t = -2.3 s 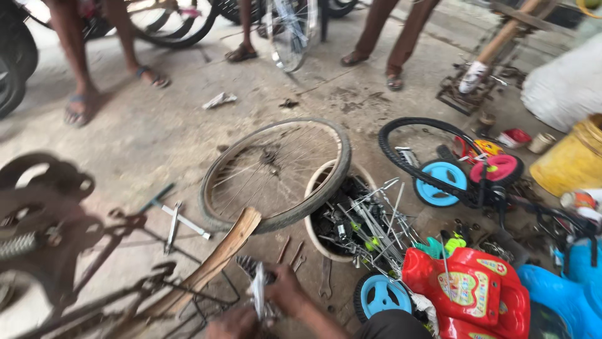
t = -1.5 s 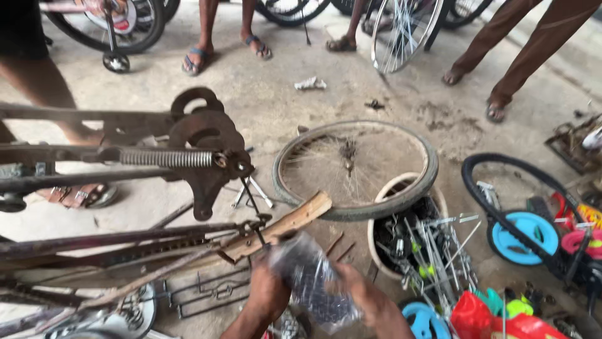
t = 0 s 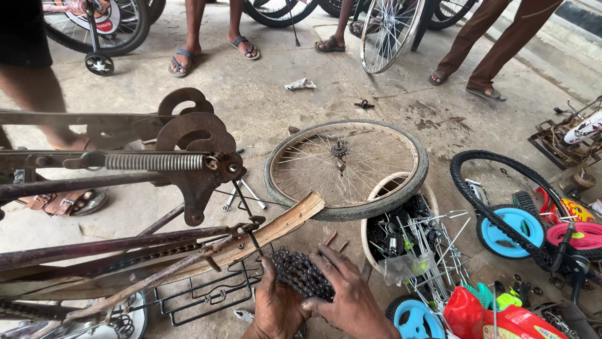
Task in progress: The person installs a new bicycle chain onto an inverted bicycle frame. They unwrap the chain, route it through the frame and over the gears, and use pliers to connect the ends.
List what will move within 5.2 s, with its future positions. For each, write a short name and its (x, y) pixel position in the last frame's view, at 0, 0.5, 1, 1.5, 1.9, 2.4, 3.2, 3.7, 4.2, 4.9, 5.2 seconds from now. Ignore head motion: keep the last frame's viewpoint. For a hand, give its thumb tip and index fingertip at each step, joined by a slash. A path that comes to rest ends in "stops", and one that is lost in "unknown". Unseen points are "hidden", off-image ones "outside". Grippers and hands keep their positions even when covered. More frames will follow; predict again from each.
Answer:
new black bicycle chain: (301, 274) (322, 301) (335, 265) (355, 252) (362, 253) (360, 255) (364, 250) (367, 246) (388, 257) (365, 230) (379, 254)
left hand: (259, 256)/(307, 249) (300, 267)/(327, 274) (297, 264)/(327, 278) (304, 275)/(299, 282) (281, 269)/(278, 274) (257, 276)/(267, 275) (259, 269)/(267, 276) (275, 284)/(270, 280) unknown
right hand: (302, 310)/(312, 253) (325, 272)/(320, 263) (400, 224)/(399, 220) (461, 178)/(463, 173) (484, 185)/(483, 182) (484, 190)/(484, 184) (494, 184)/(487, 177) (472, 181)/(474, 177) (496, 191)/(512, 160) (565, 225)/(541, 207) (565, 229)/(542, 216)

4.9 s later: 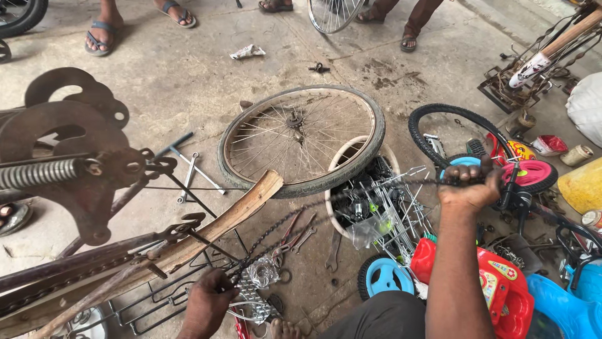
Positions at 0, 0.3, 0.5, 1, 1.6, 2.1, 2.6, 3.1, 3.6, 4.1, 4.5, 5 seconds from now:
new black bicycle chain: (325, 202) (341, 223) (354, 230) (336, 227) (343, 226) (337, 222) (319, 222) (312, 231) (316, 202) (271, 219) (182, 236) (52, 283)
left hand: (242, 288)/(231, 286) (239, 280)/(234, 262) (230, 273)/(229, 259) (190, 265)/(194, 252) (157, 263)/(198, 259) (202, 267)/(195, 253) (179, 269)/(170, 259) (177, 273)/(169, 266) (269, 255)/(255, 232) (287, 223)/(290, 224) (180, 228)/(188, 218) outside
right hand: (510, 168)/(488, 154) (509, 172)/(489, 163) (533, 174)/(513, 163) (474, 141)/(445, 141) (502, 154)/(475, 151) (501, 146)/(474, 141) (487, 141)/(459, 133) (464, 131)/(433, 125) (341, 152)/(310, 158) (286, 247)/(265, 220) (251, 284)/(243, 271) (267, 242)/(263, 233)

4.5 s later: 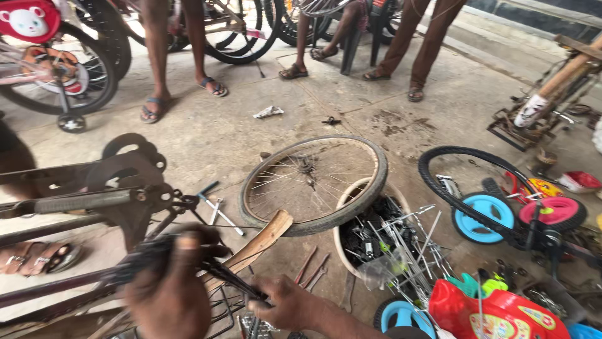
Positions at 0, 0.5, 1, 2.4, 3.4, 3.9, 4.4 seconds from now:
new black bicycle chain: (193, 254) (98, 278) (253, 281) (236, 282) (256, 272) (276, 269) (281, 263)
left hand: (187, 237)/(194, 231) outside outside (220, 288)/(223, 286) (212, 284)/(245, 289) (208, 284)/(253, 296) (199, 283)/(247, 297)
right hand: (252, 307)/(246, 296) (265, 266)/(264, 260) (301, 239)/(294, 232) (265, 286)/(250, 271) (272, 254)/(270, 237) (309, 218)/(310, 204) (323, 211)/(325, 198)

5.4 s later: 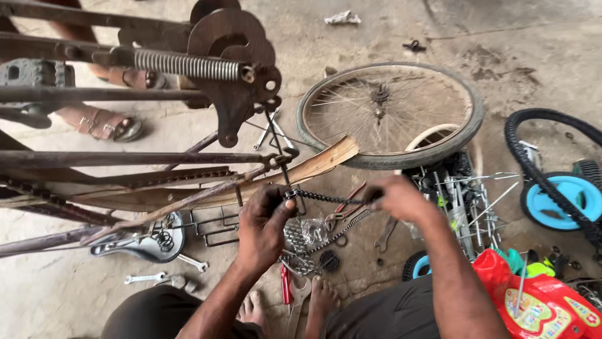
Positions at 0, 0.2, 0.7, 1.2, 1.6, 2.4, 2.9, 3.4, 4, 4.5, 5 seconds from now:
new black bicycle chain: (325, 199) (311, 209) (297, 214) (192, 221) (227, 219) (278, 234) (287, 228) (289, 229) (296, 236) (292, 220) (301, 227)
silver pliers: hidden hidden hidden (269, 238) (276, 247) (340, 249) (328, 250) (317, 248) (323, 251) (328, 235) (351, 222)
left hand: (291, 204)/(289, 201) (294, 207)/(291, 197) (289, 217)/(291, 208) (175, 230)/(184, 207) (220, 227)/(228, 209) (298, 214)/(300, 204) (295, 216)/(297, 206) (297, 219)/(298, 209) (301, 229)/(306, 222) (301, 215)/(304, 207) (305, 223)/(306, 217)
right hand: (376, 207)/(368, 199) (341, 231)/(330, 230) (276, 238)/(276, 235) (264, 250)/(269, 231) (264, 238)/(274, 232) (330, 262)/(333, 253) (336, 280)/(325, 268) (324, 272)/(319, 262) (335, 275)/(331, 264) (333, 241)/(323, 245) (310, 234)/(313, 218)

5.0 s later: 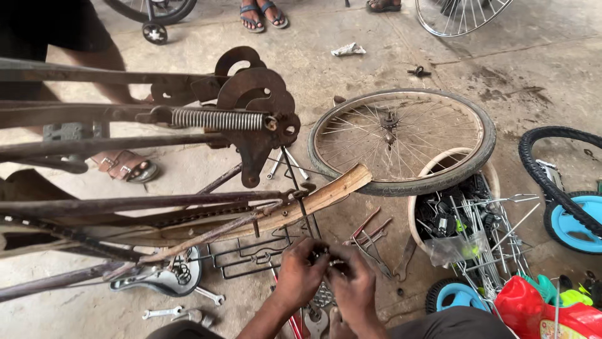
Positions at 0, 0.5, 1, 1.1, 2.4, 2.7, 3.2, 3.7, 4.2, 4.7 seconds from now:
new black bicycle chain: (321, 259) (321, 253) (316, 249) (317, 250) (312, 259) (305, 272) (306, 272) (303, 273) (303, 271) (300, 277)
left hand: (325, 255)/(325, 249) (319, 253)/(323, 243) (314, 251)/(314, 243) (311, 252)/(313, 242) (307, 256)/(303, 258) (304, 257)/(301, 260) (307, 257)/(303, 258) (302, 256)/(304, 254) (304, 259)/(305, 251) (297, 259)/(301, 253)
right hand: (330, 267)/(332, 250) (332, 249)/(328, 238) (324, 248)/(323, 239) (328, 248)/(326, 240) (310, 255)/(313, 249) (307, 259)/(311, 251) (312, 257)/(312, 249) (309, 256)/(312, 249) (313, 260)/(316, 250) (327, 255)/(328, 260)

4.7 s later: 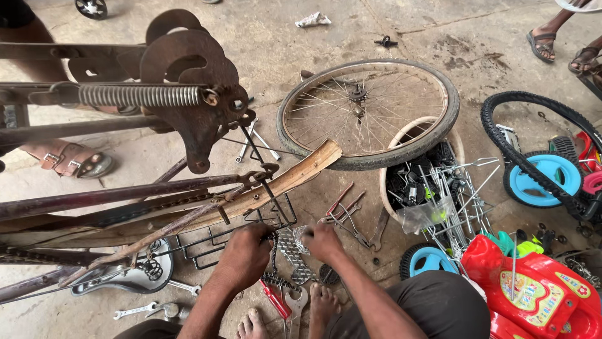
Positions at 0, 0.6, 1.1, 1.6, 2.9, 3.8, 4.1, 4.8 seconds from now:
new black bicycle chain: (273, 259) (268, 255) (268, 257) (297, 239) (314, 240) (318, 253) (320, 242) (306, 228)
left hand: (268, 241)/(272, 235) (261, 251)/(266, 254) (264, 248)/(267, 255) (294, 239)/(298, 231) (301, 231)/(297, 220) (313, 247)/(307, 243) (312, 238)/(307, 235) (304, 231)/(297, 221)
right hand: (301, 234)/(302, 238) (270, 249)/(270, 246) (287, 236)/(278, 231) (301, 252)/(295, 237) (309, 225)/(303, 220) (322, 233)/(315, 230) (326, 222)/(318, 221) (314, 216)/(306, 212)

